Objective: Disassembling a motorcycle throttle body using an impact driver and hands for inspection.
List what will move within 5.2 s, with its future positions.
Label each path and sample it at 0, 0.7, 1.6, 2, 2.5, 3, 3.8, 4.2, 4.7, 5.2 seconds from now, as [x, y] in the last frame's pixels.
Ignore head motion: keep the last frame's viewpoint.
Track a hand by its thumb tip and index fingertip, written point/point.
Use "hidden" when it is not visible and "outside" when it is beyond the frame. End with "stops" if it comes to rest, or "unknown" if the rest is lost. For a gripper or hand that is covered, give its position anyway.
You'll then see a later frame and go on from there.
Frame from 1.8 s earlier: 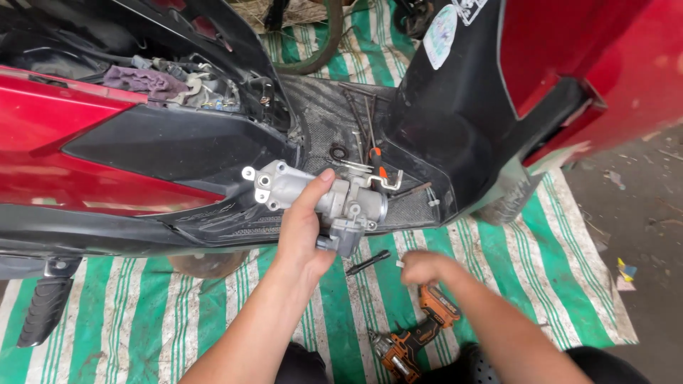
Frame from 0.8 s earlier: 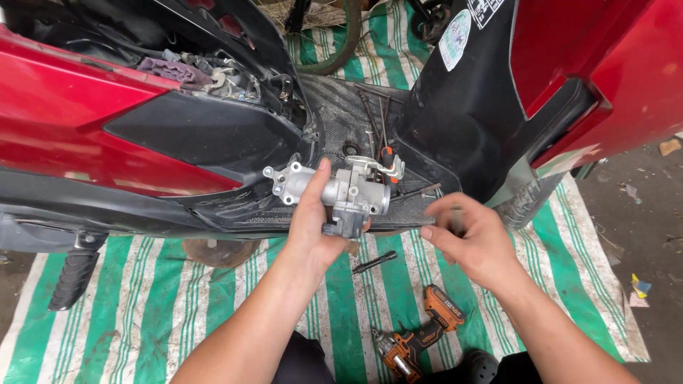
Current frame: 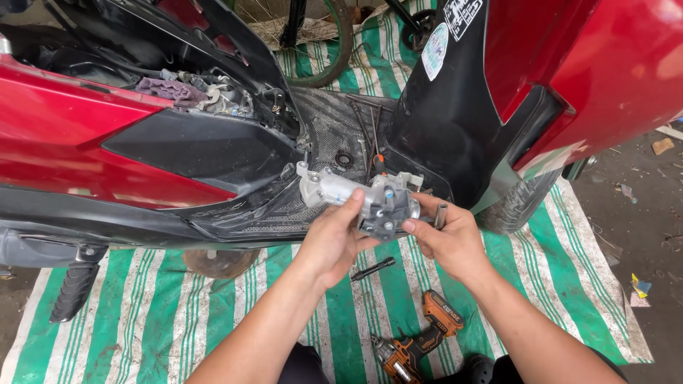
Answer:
throttle body with black sensor: [388, 209] [382, 211] [379, 219] [378, 212] [375, 213] [373, 213] [380, 219] stops
silver intake manifold pipe: [331, 191] [328, 188] [328, 197] [325, 199] [320, 199] [317, 195] [328, 198] stops
chrome deep socket: [440, 217] [423, 222] [409, 229] [398, 240] [398, 230] [398, 233] [400, 233] stops
left hand: [361, 185]/[369, 201] [361, 182]/[363, 181] [350, 180]/[371, 202] [355, 181]/[364, 203] [353, 182]/[358, 202] [352, 179]/[354, 198] [364, 184]/[363, 206] stops
right hand: [406, 224]/[410, 197] [397, 224]/[393, 228] [417, 255]/[403, 224] [416, 254]/[404, 235] [421, 244]/[410, 230] [421, 246]/[408, 235] [427, 248]/[413, 237] [423, 253]/[411, 237] [420, 258]/[407, 243] [418, 265]/[409, 240]

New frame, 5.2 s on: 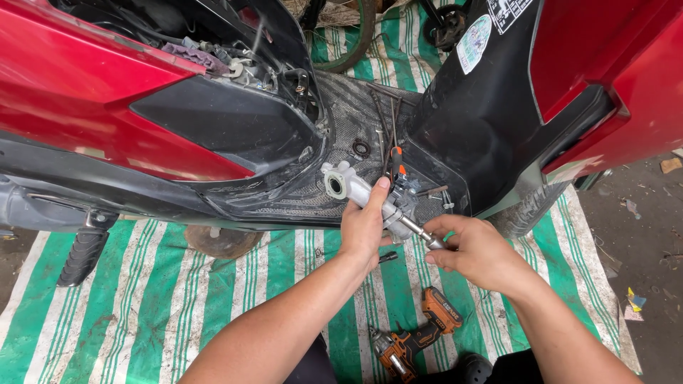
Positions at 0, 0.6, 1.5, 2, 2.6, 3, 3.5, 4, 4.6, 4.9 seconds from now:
right hand: [432, 260]/[424, 235] [439, 249]/[425, 237] [441, 248]/[425, 239] [436, 258]/[425, 241] [433, 256]/[422, 243] [435, 252]/[423, 241] [438, 251]/[424, 243] [434, 258]/[425, 242] [431, 258]/[422, 238] [437, 260]/[429, 238]

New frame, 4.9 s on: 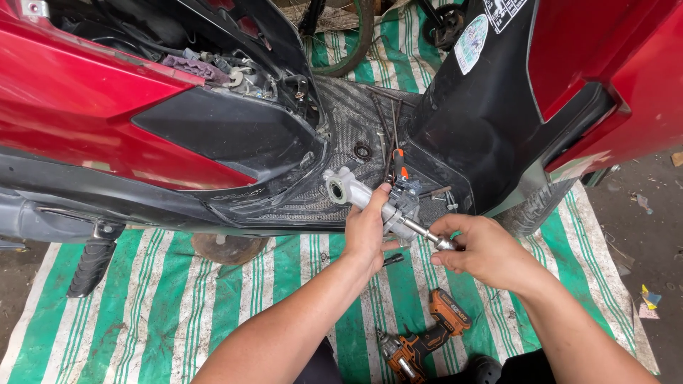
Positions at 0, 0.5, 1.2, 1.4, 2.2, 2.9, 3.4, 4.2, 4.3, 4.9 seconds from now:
right hand: [442, 262]/[433, 240] [432, 262]/[424, 235] [433, 252]/[432, 244] [434, 242]/[429, 245] [433, 241]/[428, 243] [438, 235]/[430, 250] [438, 240]/[431, 247] [434, 249]/[436, 244] stops

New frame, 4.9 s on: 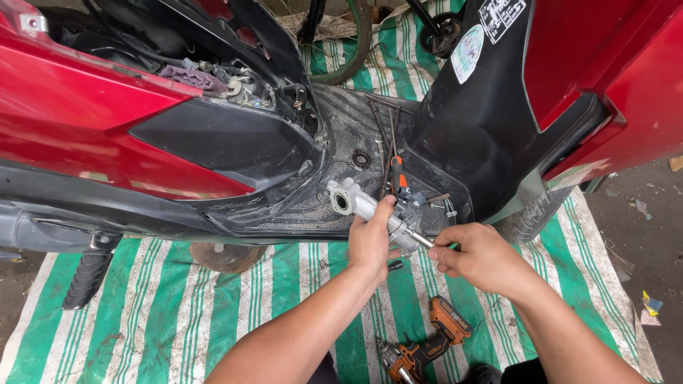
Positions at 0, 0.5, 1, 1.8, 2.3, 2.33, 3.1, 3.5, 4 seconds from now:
chrome deep socket: [422, 239] [424, 239] [426, 240] [427, 240] [425, 241] [425, 241] [427, 242] [427, 243] [435, 238]

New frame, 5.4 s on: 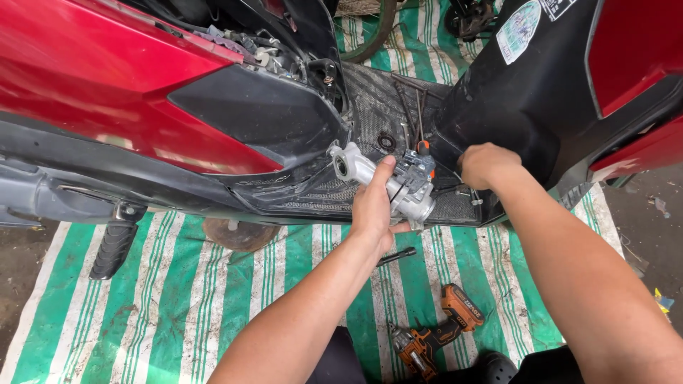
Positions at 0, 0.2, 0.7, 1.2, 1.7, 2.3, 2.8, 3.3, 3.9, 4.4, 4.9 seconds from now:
throttle body with black sensor: [412, 191] [413, 194] [425, 197] [432, 204] [458, 221] [465, 200] [460, 202] [466, 196] [453, 200] [470, 202] [471, 208]
silver intake manifold pipe: [355, 165] [359, 167] [381, 169] [386, 182] [373, 178] [367, 178] [379, 178] [400, 170] [388, 177] [406, 229] [381, 205]
chrome deep socket: hidden [471, 167] [457, 214] [468, 214] hidden hidden hidden hidden hidden hidden hidden
left hand: [396, 154]/[389, 176] [400, 156]/[392, 180] [421, 163]/[406, 188] [391, 160]/[406, 183] [371, 152]/[409, 183] [363, 152]/[391, 185] [379, 153]/[400, 191] [403, 195]/[382, 177] [400, 204]/[386, 174] [385, 230]/[413, 215] [371, 197]/[392, 199]
right hand: [470, 170]/[467, 164] [473, 175]/[473, 164] [423, 219]/[440, 200] [441, 221]/[442, 205] [473, 237]/[469, 226] [483, 211]/[473, 210] [479, 209]/[471, 209] [480, 196]/[472, 200] [466, 200]/[461, 201] [479, 204]/[466, 196] [480, 209]/[464, 196]

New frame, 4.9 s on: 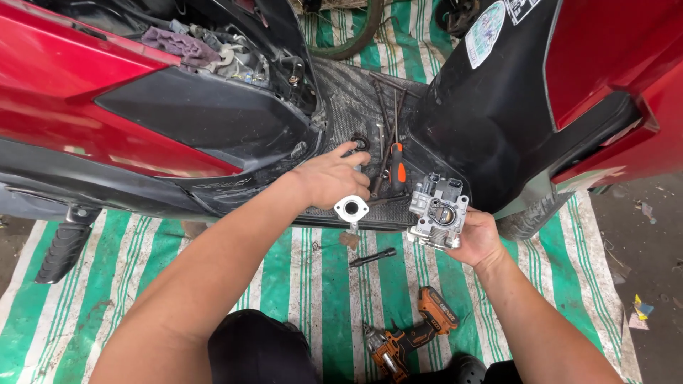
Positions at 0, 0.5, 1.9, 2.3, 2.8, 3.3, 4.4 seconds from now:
throttle body with black sensor: [439, 212] [430, 213] [440, 211] [451, 245] [451, 238] [453, 232] [459, 224]
silver intake manifold pipe: [351, 206] [348, 199] [351, 182] stops
left hand: [341, 198]/[362, 200] [342, 189]/[366, 186] [364, 178]/[377, 132] [412, 172]/[394, 143] [403, 174]/[384, 132] [400, 158]/[377, 131] [391, 128]/[383, 127]
right hand: [447, 213]/[432, 199] [442, 217]/[427, 203] [450, 211]/[437, 201] [461, 243]/[450, 232] [463, 232]/[446, 219] [463, 224]/[446, 213] [470, 221]/[458, 207]

